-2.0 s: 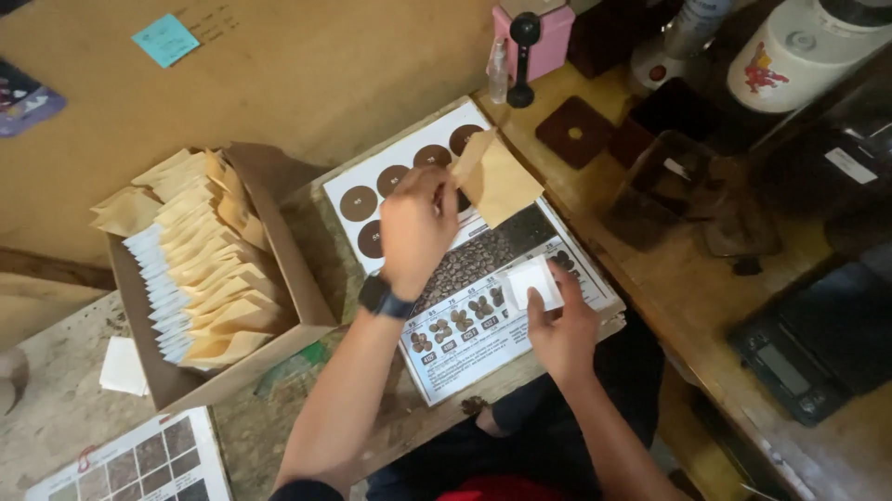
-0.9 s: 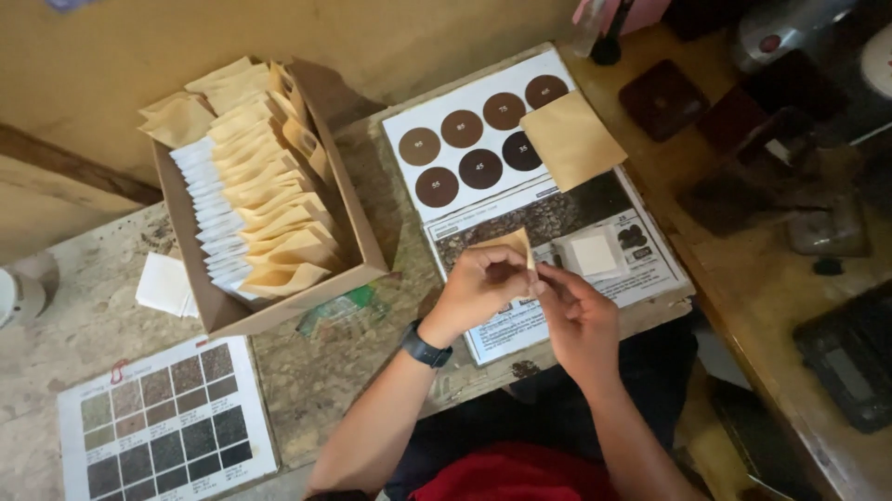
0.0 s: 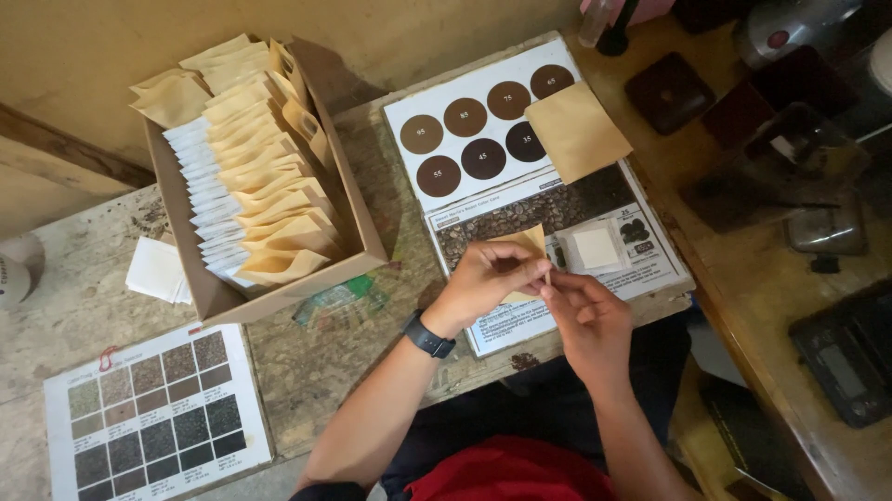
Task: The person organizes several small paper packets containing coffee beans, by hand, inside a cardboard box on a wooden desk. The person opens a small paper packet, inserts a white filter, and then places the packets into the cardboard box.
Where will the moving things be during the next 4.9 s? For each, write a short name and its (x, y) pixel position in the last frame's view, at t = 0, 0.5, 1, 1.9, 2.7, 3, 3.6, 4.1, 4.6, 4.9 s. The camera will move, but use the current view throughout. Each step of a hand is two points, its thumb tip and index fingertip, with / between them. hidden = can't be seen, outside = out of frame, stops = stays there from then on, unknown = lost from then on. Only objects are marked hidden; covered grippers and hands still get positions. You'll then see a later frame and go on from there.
brown paper packet: (520, 252) (512, 253) (495, 244) (549, 266) (553, 284) (555, 286) (552, 289) (541, 291) (546, 307) (542, 300)
left hand: (554, 259)/(551, 261) (548, 267)/(543, 268) (544, 272)/(537, 279) (538, 289)/(543, 228) (541, 288)/(542, 237) (550, 286)/(555, 240) (547, 289)/(550, 246) (538, 297)/(545, 249) (545, 310)/(559, 268) (540, 302)/(551, 253)
right hand: (542, 289)/(544, 278) (553, 288)/(548, 286) (541, 287)/(540, 264) (537, 291)/(540, 275) (527, 296)/(544, 279) (541, 292)/(546, 287) (517, 313)/(539, 295) (573, 317)/(546, 306) (563, 331)/(562, 330) (554, 318)/(561, 326)

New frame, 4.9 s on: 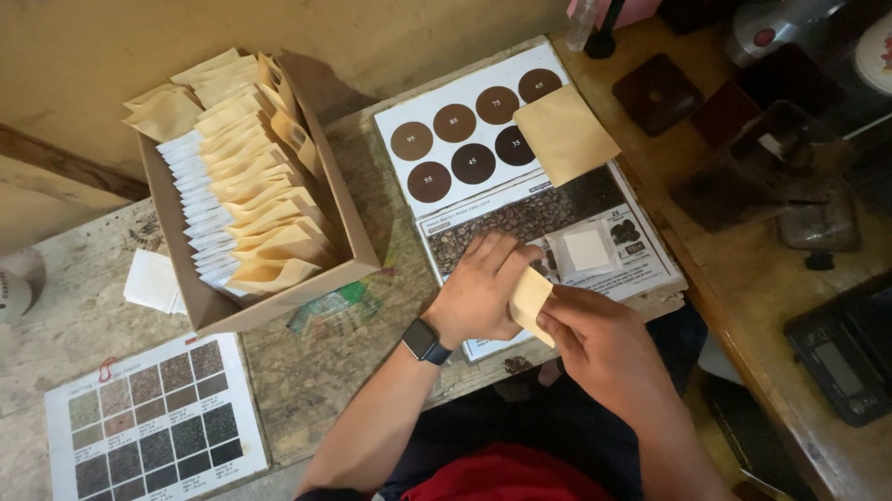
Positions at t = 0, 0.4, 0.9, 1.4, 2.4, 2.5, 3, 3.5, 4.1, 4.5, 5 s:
brown paper packet: (531, 303) (525, 291) (522, 296) (533, 312) (538, 315) (534, 310) (526, 299) (525, 294) (529, 279) (532, 269) (531, 268)
white coffee filter bag: (583, 250) (583, 250) (583, 250) (583, 250) (583, 250) (583, 250) (583, 250) (582, 250) (587, 243) (627, 238) (587, 249)
left hand: (530, 305)/(539, 257) (527, 302)/(529, 247) (523, 299)/(522, 249) (530, 308)/(543, 258) (524, 297)/(540, 263) (525, 298)/(537, 266) (536, 299)/(524, 262) (538, 297)/(522, 261) (529, 300)/(520, 241) (531, 300)/(515, 232) (527, 301)/(515, 231)
right hand: (541, 322)/(549, 330) (525, 321)/(512, 296) (555, 328)/(521, 315) (552, 339)/(548, 338) (567, 339)/(566, 348) (559, 334)/(565, 352) (621, 268)/(613, 251) (597, 272)/(597, 228) (608, 239)/(605, 223) (663, 242)/(679, 221) (622, 256)/(635, 250)

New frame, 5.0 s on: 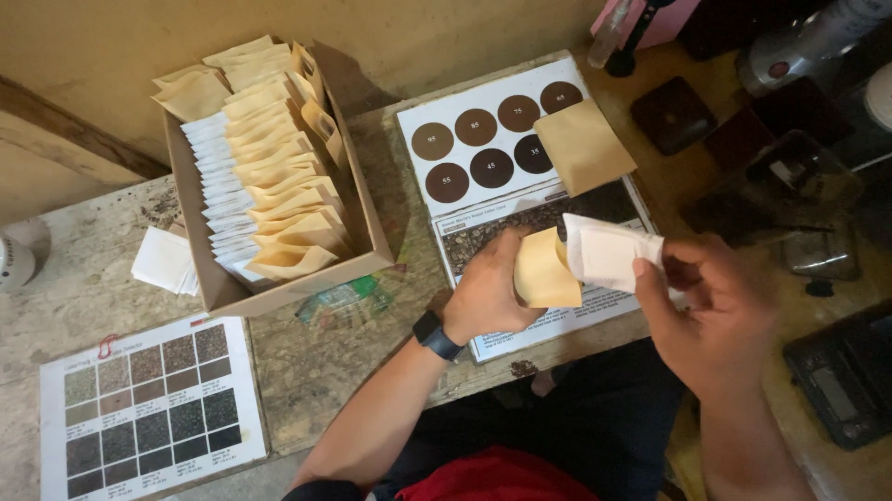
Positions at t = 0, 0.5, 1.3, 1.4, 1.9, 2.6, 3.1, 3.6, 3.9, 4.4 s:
brown paper packet: (546, 271) (549, 274) (556, 280) (552, 281) (545, 290) (544, 290) (547, 289) (543, 285) (538, 283) (524, 264)
white coffee filter bag: (610, 255) (600, 268) (602, 277) (595, 280) (570, 289) (569, 285) (568, 285) (565, 273) (564, 270) (557, 267)
left hand: (540, 304)/(533, 235) (544, 308)/(537, 239) (561, 313)/(540, 246) (564, 317)/(537, 248) (556, 322)/(531, 259) (544, 310)/(520, 271) (553, 311)/(521, 269) (551, 302)/(510, 266) (559, 303)/(512, 260) (564, 290)/(506, 217)
right hand: (644, 264)/(657, 258) (610, 285)/(607, 234) (588, 263)/(579, 249) (582, 266)/(574, 253) (555, 276)/(549, 267) (549, 273)/(549, 261) (541, 270)/(540, 266) (544, 270)/(551, 243) (545, 266)/(539, 262) (550, 269)/(537, 252)

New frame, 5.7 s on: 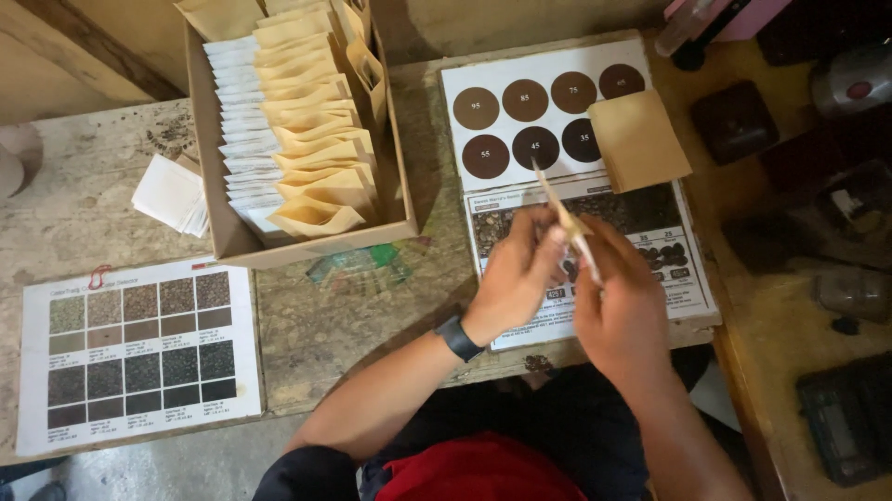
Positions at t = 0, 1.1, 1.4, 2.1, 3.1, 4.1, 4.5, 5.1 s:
brown paper packet: (563, 220) (567, 233) (570, 232) (572, 243) (520, 251) outside outside outside
left hand: (560, 233)/(562, 224) (573, 262)/(575, 283) (572, 259)/(571, 280) (582, 283)/(573, 302) (462, 274)/(482, 282) (231, 65)/(237, 61) (234, 92)/(237, 66) (225, 84)/(241, 61)
right hand: (585, 267)/(567, 240) (596, 272)/(583, 249) (594, 270)/(581, 256) (614, 286)/(595, 274) (560, 265)/(562, 256) outside outside outside

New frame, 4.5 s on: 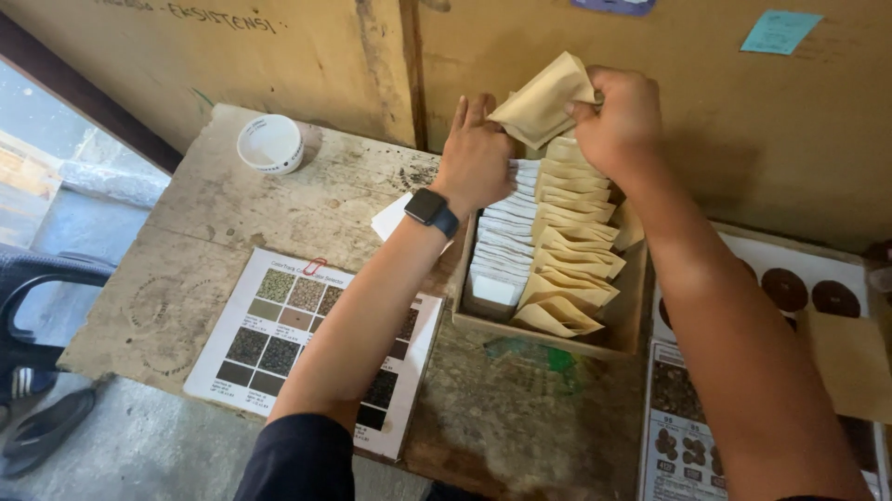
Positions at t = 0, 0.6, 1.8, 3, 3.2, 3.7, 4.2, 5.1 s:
brown paper packet: (544, 102) (543, 106) (555, 137) (602, 132) (596, 131) (568, 135) (601, 140) (601, 140)
left hand: (500, 176)/(513, 158) (500, 169)/(519, 157) (507, 154)/(507, 152) (521, 131)/(534, 137) (507, 133)/(527, 142) (496, 142)/(510, 149) (506, 113)/(496, 124) (288, 133)/(223, 114)
right hand: (569, 104)/(567, 94) (578, 112)/(585, 119) (735, 333)/(741, 311) (807, 479)/(810, 475) (809, 481)/(808, 473) (799, 478)/(806, 469) (799, 480)/(803, 469) (800, 475)/(796, 470)

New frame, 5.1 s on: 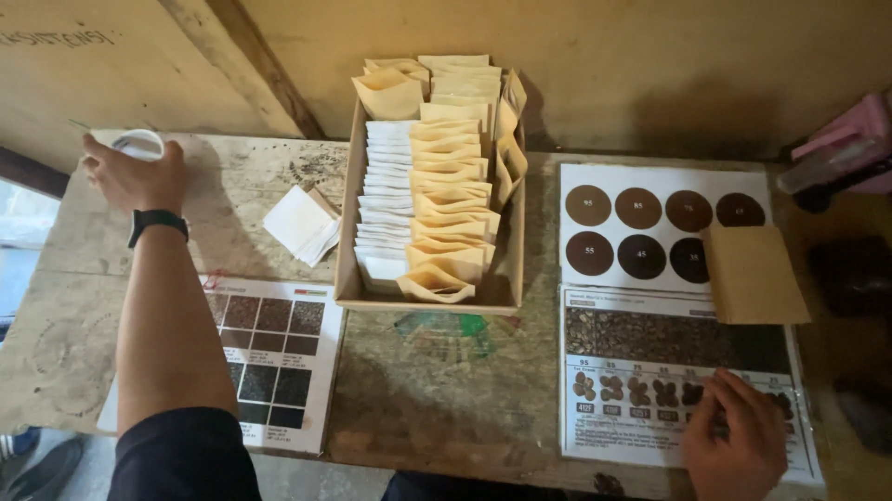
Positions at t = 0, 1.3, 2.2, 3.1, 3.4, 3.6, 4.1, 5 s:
white cup: (137, 149) (97, 168) stops
left hand: (165, 143)/(85, 136) (154, 128)/(138, 114) (372, 118)/(380, 115) (378, 100)/(371, 106) (368, 93)/(359, 99) (374, 103)/(382, 102) (375, 123)/(411, 118) (368, 115)/(395, 121)

